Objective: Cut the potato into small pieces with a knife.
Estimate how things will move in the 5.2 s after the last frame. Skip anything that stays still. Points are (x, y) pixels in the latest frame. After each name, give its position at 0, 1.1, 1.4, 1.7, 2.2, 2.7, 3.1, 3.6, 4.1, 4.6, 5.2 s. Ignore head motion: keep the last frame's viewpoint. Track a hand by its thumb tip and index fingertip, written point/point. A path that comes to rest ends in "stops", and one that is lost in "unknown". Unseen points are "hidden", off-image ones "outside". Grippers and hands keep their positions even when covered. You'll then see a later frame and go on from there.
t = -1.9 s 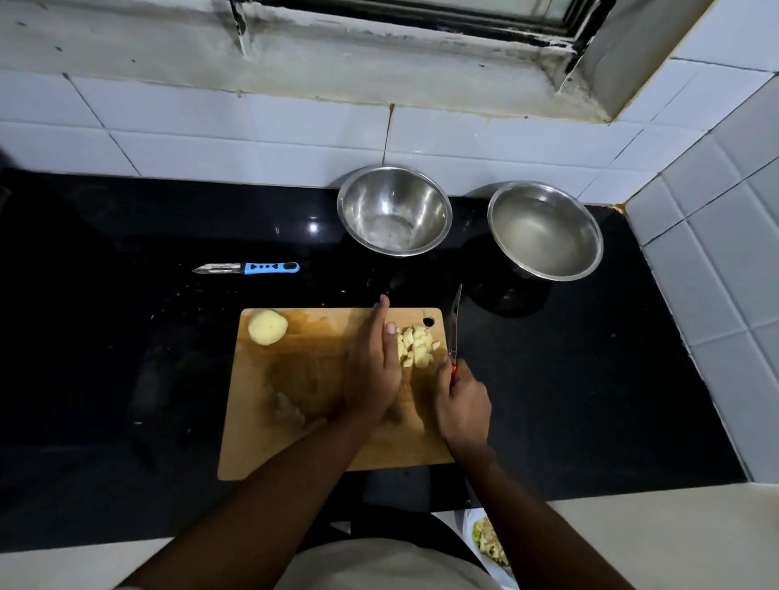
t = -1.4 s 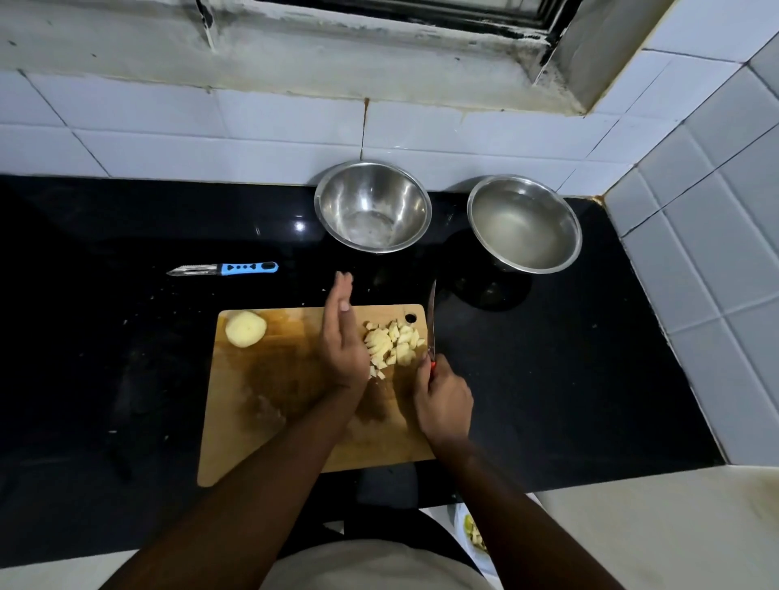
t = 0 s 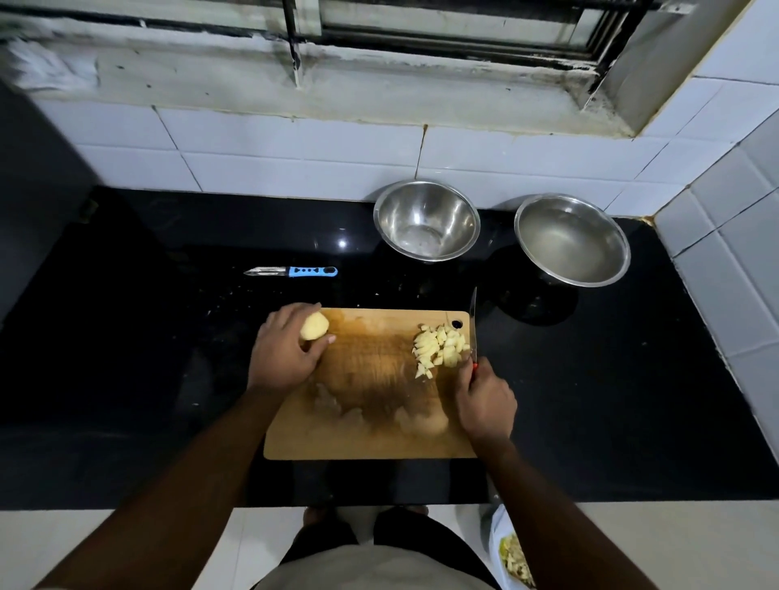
red-handled knife: (473, 344) (393, 343) (397, 352) (398, 345) (404, 346) (381, 367) stops
peeled potato: (313, 326) (372, 370) (381, 369) (373, 367) (377, 368) (377, 371) (378, 371) stops
left hand: (332, 335)/(318, 308) (370, 382)/(372, 359) (374, 380)/(378, 360) (374, 382)/(377, 357) (372, 376)/(374, 357) stops
right hand: (469, 359)/(468, 375) (384, 353)/(385, 370) (395, 372)/(394, 376) (394, 364)/(391, 376) (396, 360)/(395, 373) (376, 392)/(379, 403) (375, 393)/(380, 404) (378, 390)/(382, 400) (377, 392)/(384, 397) (381, 402)/(382, 404) (384, 412)/(387, 413)

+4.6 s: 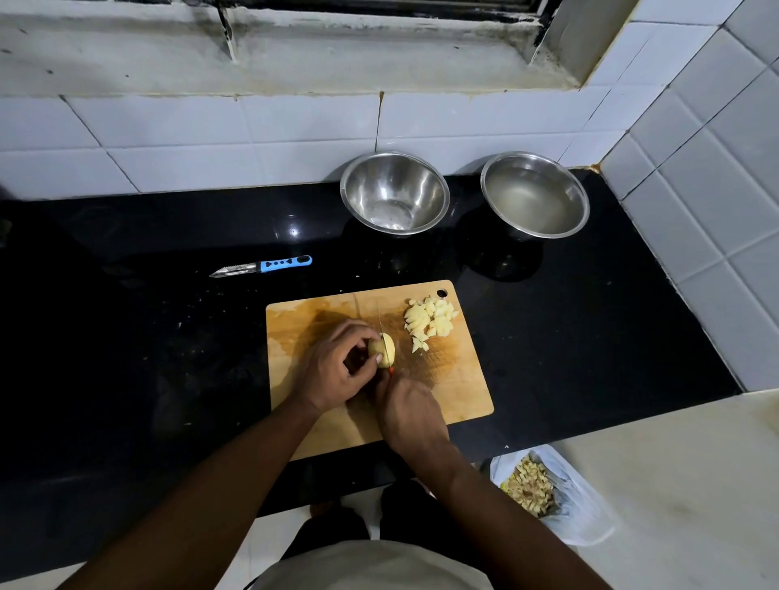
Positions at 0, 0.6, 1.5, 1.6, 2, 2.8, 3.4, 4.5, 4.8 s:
red-handled knife: (386, 350) (382, 349) (381, 350) (381, 350) (382, 356) (408, 415) (384, 323) (352, 334) (411, 333)
peeled potato: (381, 350) (381, 348) (380, 348) (381, 348) (380, 349) (377, 349) (371, 351) (374, 353) (366, 359)
left hand: (377, 357)/(376, 340) (376, 354)/(373, 338) (373, 354)/(373, 337) (373, 354)/(373, 337) (381, 358)/(385, 332) (378, 354)/(379, 329) (369, 366)/(377, 325) (311, 346)/(320, 327) (344, 367)/(355, 342)
right hand: (387, 382)/(387, 384) (389, 391)/(392, 391) (374, 382)/(377, 385) (369, 385)/(377, 388) (373, 389)/(377, 391) (420, 444)/(435, 470) (372, 341)/(381, 341) (371, 355)/(381, 340) (396, 352)/(406, 355)

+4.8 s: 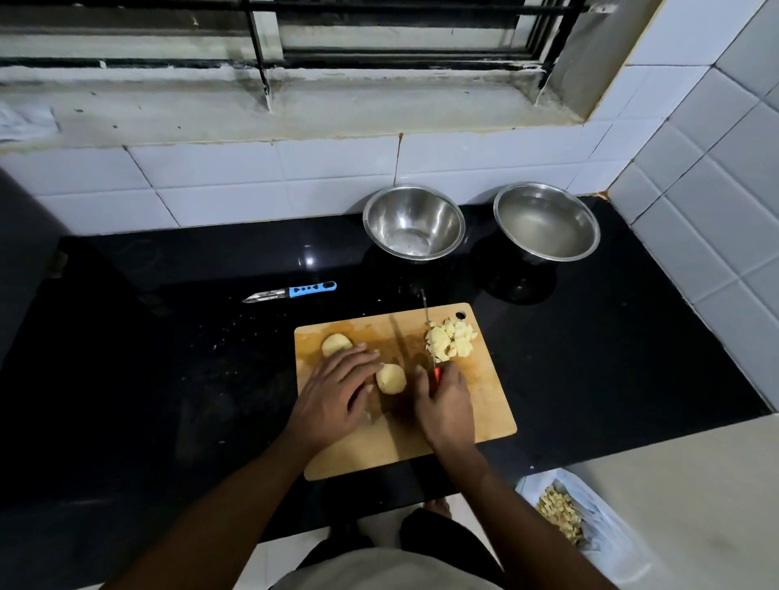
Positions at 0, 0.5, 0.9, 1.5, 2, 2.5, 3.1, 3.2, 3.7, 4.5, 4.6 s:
red-handled knife: (433, 353) (416, 388) (408, 388) (406, 387) (406, 396) (421, 430) (403, 390) (403, 388) (400, 393) (420, 446) (425, 443)
left hand: (370, 386)/(380, 362) (397, 393)/(393, 374) (393, 397)/(390, 378) (390, 396)/(391, 377) (392, 396)/(396, 366) (393, 395)/(397, 375) (388, 400)/(386, 379) stops
right hand: (419, 370)/(429, 374) (418, 406)/(418, 413) (408, 406)/(413, 416) (407, 403)/(412, 416) (412, 414)/(415, 422) (430, 454)/(434, 455) (404, 406)/(409, 417) (401, 405)/(406, 418) (400, 409)/(406, 423) (431, 474)/(436, 482) (435, 473)/(441, 484)

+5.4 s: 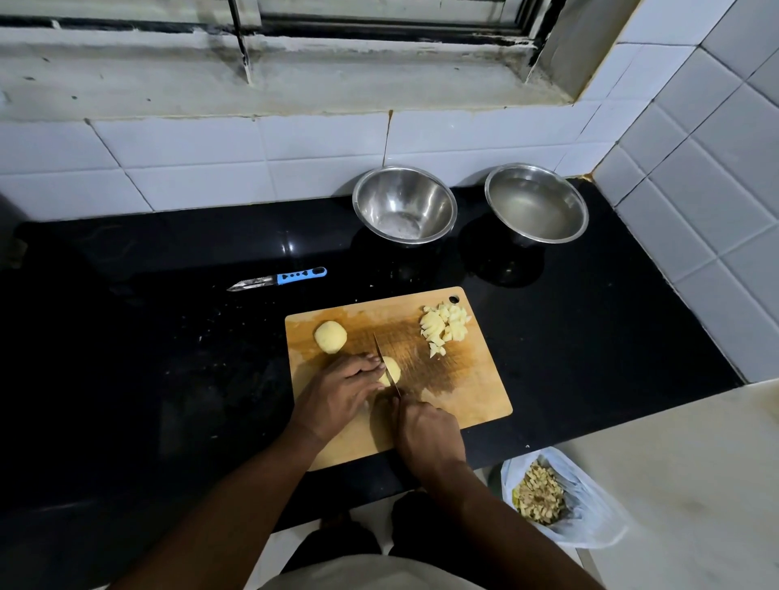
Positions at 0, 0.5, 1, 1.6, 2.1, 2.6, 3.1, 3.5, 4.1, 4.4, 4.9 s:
red-handled knife: (391, 381) (395, 400) (411, 419) (384, 379) (383, 386) (405, 426) (382, 383) (379, 380) (379, 387) (393, 424) (434, 382)
left hand: (378, 391)/(381, 368) (376, 387)/(386, 359) (377, 384)/(378, 369) (370, 389)/(376, 373) (366, 387)/(374, 374) (366, 387)/(370, 376) (367, 384)/(370, 377) (364, 384)/(371, 376) (361, 381)/(368, 377) (363, 378)/(369, 376) (367, 384)/(384, 354)
right hand: (398, 402)/(400, 407) (410, 421)/(411, 407) (417, 453)/(425, 469) (390, 399)/(391, 399) (395, 411)/(399, 400) (409, 455)/(413, 461) (381, 398)/(388, 413) (383, 416)/(391, 427) (388, 408)/(392, 401) (403, 446)/(402, 436) (431, 401)/(433, 420)

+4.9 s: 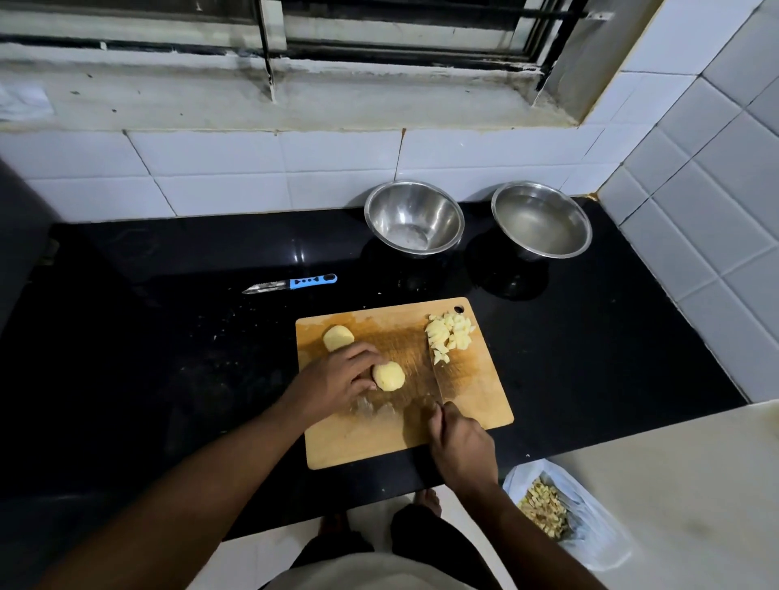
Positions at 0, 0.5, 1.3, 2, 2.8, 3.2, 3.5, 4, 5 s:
red-handled knife: (437, 387) (438, 383) (420, 395) (420, 385) (429, 384) (414, 381) (412, 380) (409, 388) (412, 380)
left hand: (372, 388)/(390, 358) (380, 384)/(408, 369) (403, 391)/(398, 366) (393, 399)/(394, 366) (396, 392)/(401, 378) (397, 391)/(399, 379) stops
right hand: (434, 405)/(435, 425) (436, 402)/(438, 420) (425, 413)/(428, 417) (421, 406)/(421, 413) (424, 402)/(425, 416) (410, 403)/(414, 410) (408, 401)/(414, 412) (414, 405)/(418, 412) (410, 401)/(411, 418)

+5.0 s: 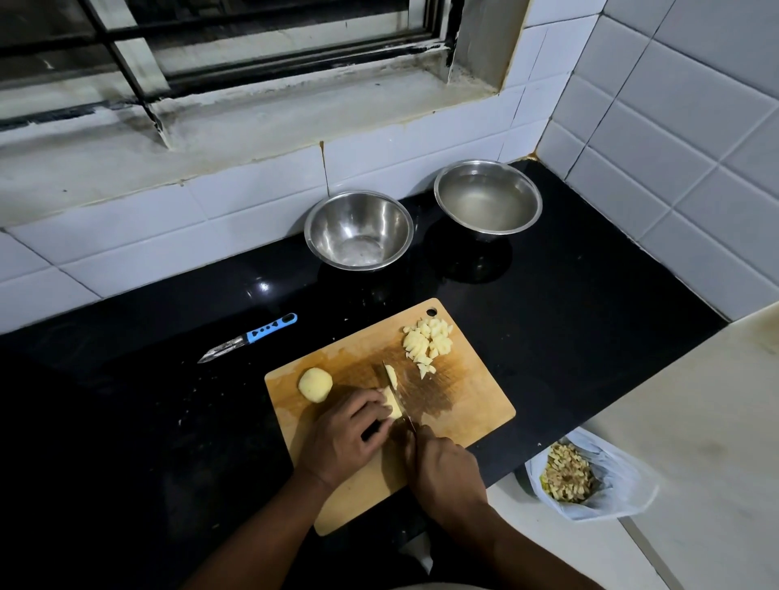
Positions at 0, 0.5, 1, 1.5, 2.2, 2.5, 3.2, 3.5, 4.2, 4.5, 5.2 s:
red-handled knife: (402, 408) (400, 414) (398, 420) (416, 446) (392, 420) (389, 418) (400, 441) (390, 425) (388, 423) (387, 426) (410, 464)
left hand: (388, 420)/(386, 413) (386, 420)/(386, 412) (384, 417)/(386, 410) (384, 420)/(382, 414) (381, 420)/(379, 417) (381, 421)/(379, 419) (379, 420)/(376, 423) stops
right hand: (406, 432)/(412, 446) (404, 437)/(411, 449) (408, 444)/(413, 448) (417, 463)/(428, 473) (398, 445)/(403, 456) (403, 451)/(408, 443) (403, 469)/(415, 477) (390, 452)/(396, 453) (392, 450)/(397, 456) (396, 450)/(401, 453) (419, 495)/(428, 499)

